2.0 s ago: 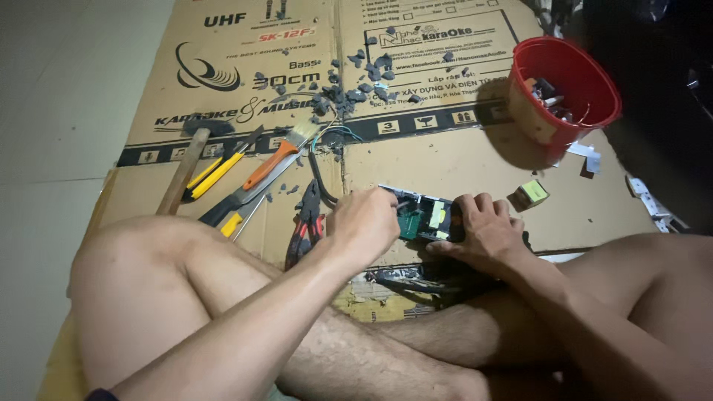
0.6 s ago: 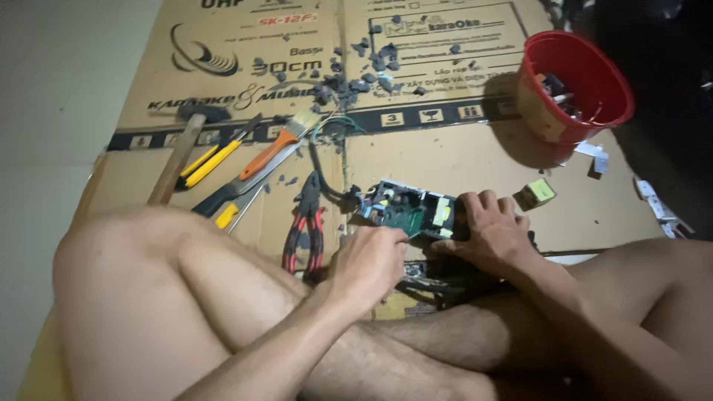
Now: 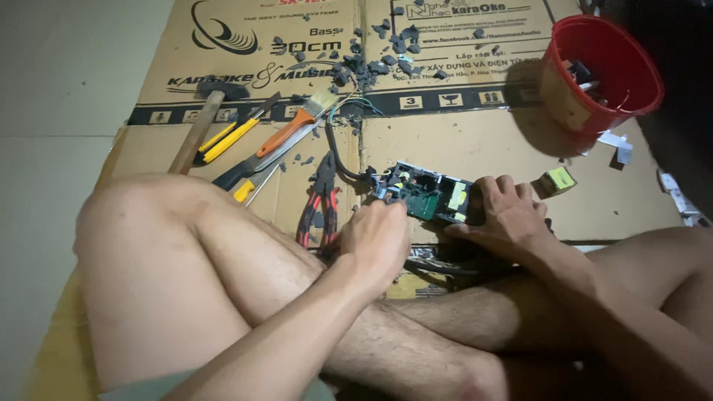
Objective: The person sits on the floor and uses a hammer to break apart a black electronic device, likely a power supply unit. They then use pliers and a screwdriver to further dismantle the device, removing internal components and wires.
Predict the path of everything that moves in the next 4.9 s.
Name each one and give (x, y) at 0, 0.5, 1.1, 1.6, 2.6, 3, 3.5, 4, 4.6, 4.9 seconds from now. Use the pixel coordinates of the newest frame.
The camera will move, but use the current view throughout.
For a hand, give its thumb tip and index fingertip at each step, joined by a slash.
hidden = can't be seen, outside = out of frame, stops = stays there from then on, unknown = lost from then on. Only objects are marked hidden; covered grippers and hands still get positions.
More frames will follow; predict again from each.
screwdriver with yellow-orange handle: hidden hidden (404, 230) (403, 223) (403, 222) (400, 217) (388, 207) (388, 205) stops
left hand: (399, 236)/(401, 231) (405, 252)/(408, 242) (400, 260)/(406, 237) (397, 259)/(401, 239) (397, 251)/(401, 241) (395, 251)/(403, 237) (391, 235)/(392, 217) (392, 236)/(390, 210) (391, 232)/(394, 220) (397, 231)/(401, 217)

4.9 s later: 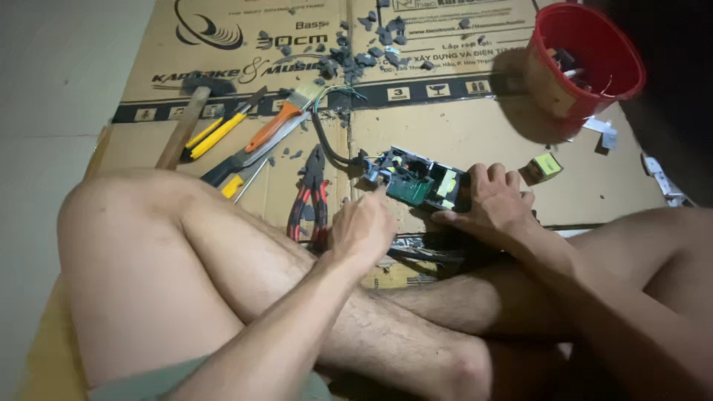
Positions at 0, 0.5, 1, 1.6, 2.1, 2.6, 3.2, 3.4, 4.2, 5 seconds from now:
left hand: (386, 222)/(390, 208) (413, 233)/(422, 218) (400, 235)/(398, 202) (392, 218)/(397, 194) (393, 218)/(397, 193) (378, 228)/(387, 207) (389, 200)/(407, 200) (392, 201)/(398, 200) (389, 181)/(383, 188) (386, 192)/(382, 195)

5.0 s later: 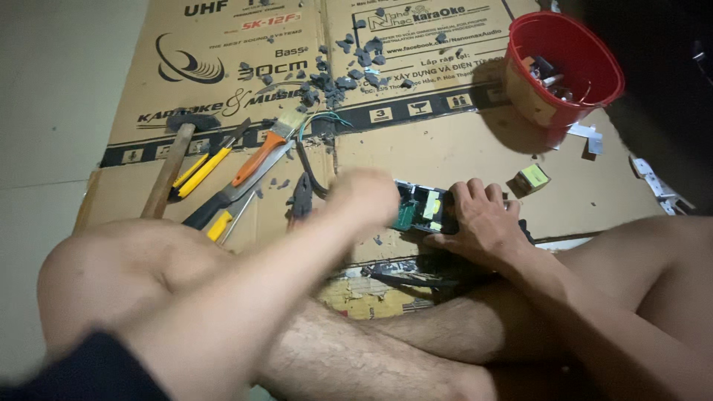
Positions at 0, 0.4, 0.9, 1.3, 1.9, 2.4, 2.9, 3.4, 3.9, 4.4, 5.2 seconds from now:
red and black pliers: (300, 204) (300, 204) (300, 204) (265, 229) (274, 213) (307, 258) (326, 255) (340, 249) (349, 244) (363, 252) (337, 216)
screwdriver with yellow-orange handle: hidden (359, 217) (299, 217) (326, 282) stops
left hand: (375, 213)/(371, 216) (363, 253)/(370, 209) (309, 214)/(297, 198) (315, 233)/(285, 218) (306, 222)/(286, 223) (351, 254)/(350, 258) (357, 257)/(356, 266) (375, 237)/(373, 244) (377, 240)/(375, 245) (383, 241)/(386, 251) (340, 215)/(331, 213)
right hand: (433, 239)/(454, 197) (431, 234)/(457, 194) (415, 225)/(439, 182) (386, 209)/(406, 176) (394, 200)/(407, 181) (390, 191)/(406, 181) (411, 235)/(431, 181) (418, 238)/(435, 184) (422, 237)/(433, 184) (422, 235)/(434, 185) (420, 243)/(430, 187)

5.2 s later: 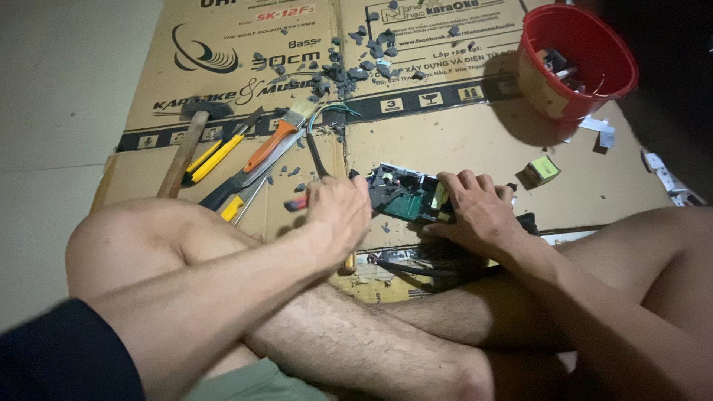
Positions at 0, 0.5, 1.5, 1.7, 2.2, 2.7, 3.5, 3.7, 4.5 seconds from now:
opened black power supply with green circuit board: (435, 199) (435, 195) (433, 183) (433, 183) (435, 184) (434, 188) (433, 194) stops
red and black pliers: (348, 200) (368, 220) (368, 226) (367, 223) (351, 208) (349, 210) (285, 206) stops
screwdriver with yellow-orange handle: (350, 254) (350, 254) (350, 254) (350, 254) (350, 254) (350, 254) (350, 254) (347, 217) (363, 219)
left hand: (350, 203)/(341, 201) (365, 243)/(348, 245) (377, 249)/(374, 250) (385, 242)/(378, 245) (368, 229)/(364, 223) (364, 217)/(340, 208) (350, 215)/(324, 198) (354, 236)/(339, 233) (367, 229)/(368, 231)
right hand: (428, 233)/(439, 178) (430, 227)/(443, 179) (430, 206)/(425, 193) (437, 200)/(435, 190) (455, 182)/(459, 177) (425, 210)/(457, 172) (416, 220)/(446, 175) (419, 218)/(445, 174) (418, 214)/(443, 178)

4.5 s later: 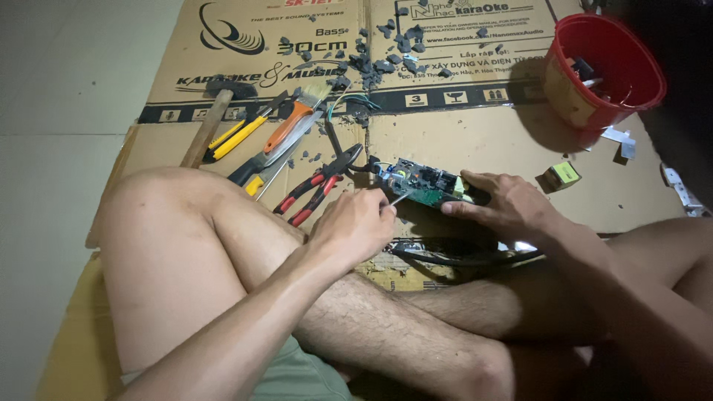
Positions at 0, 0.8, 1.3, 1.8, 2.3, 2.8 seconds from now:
opened black power supply with green circuit board: (452, 190) (448, 200) stops
screwdriver with yellow-orange handle: (387, 206) (395, 174) (402, 159) (407, 147) (398, 142) (388, 136)
left hand: (392, 216)/(389, 219) (384, 180)/(385, 195) (399, 177)/(396, 178) (387, 159)/(384, 158) (403, 159)/(394, 159) (371, 162)/(358, 161)
right hand: (439, 207)/(463, 175) (434, 233)/(459, 182) stops

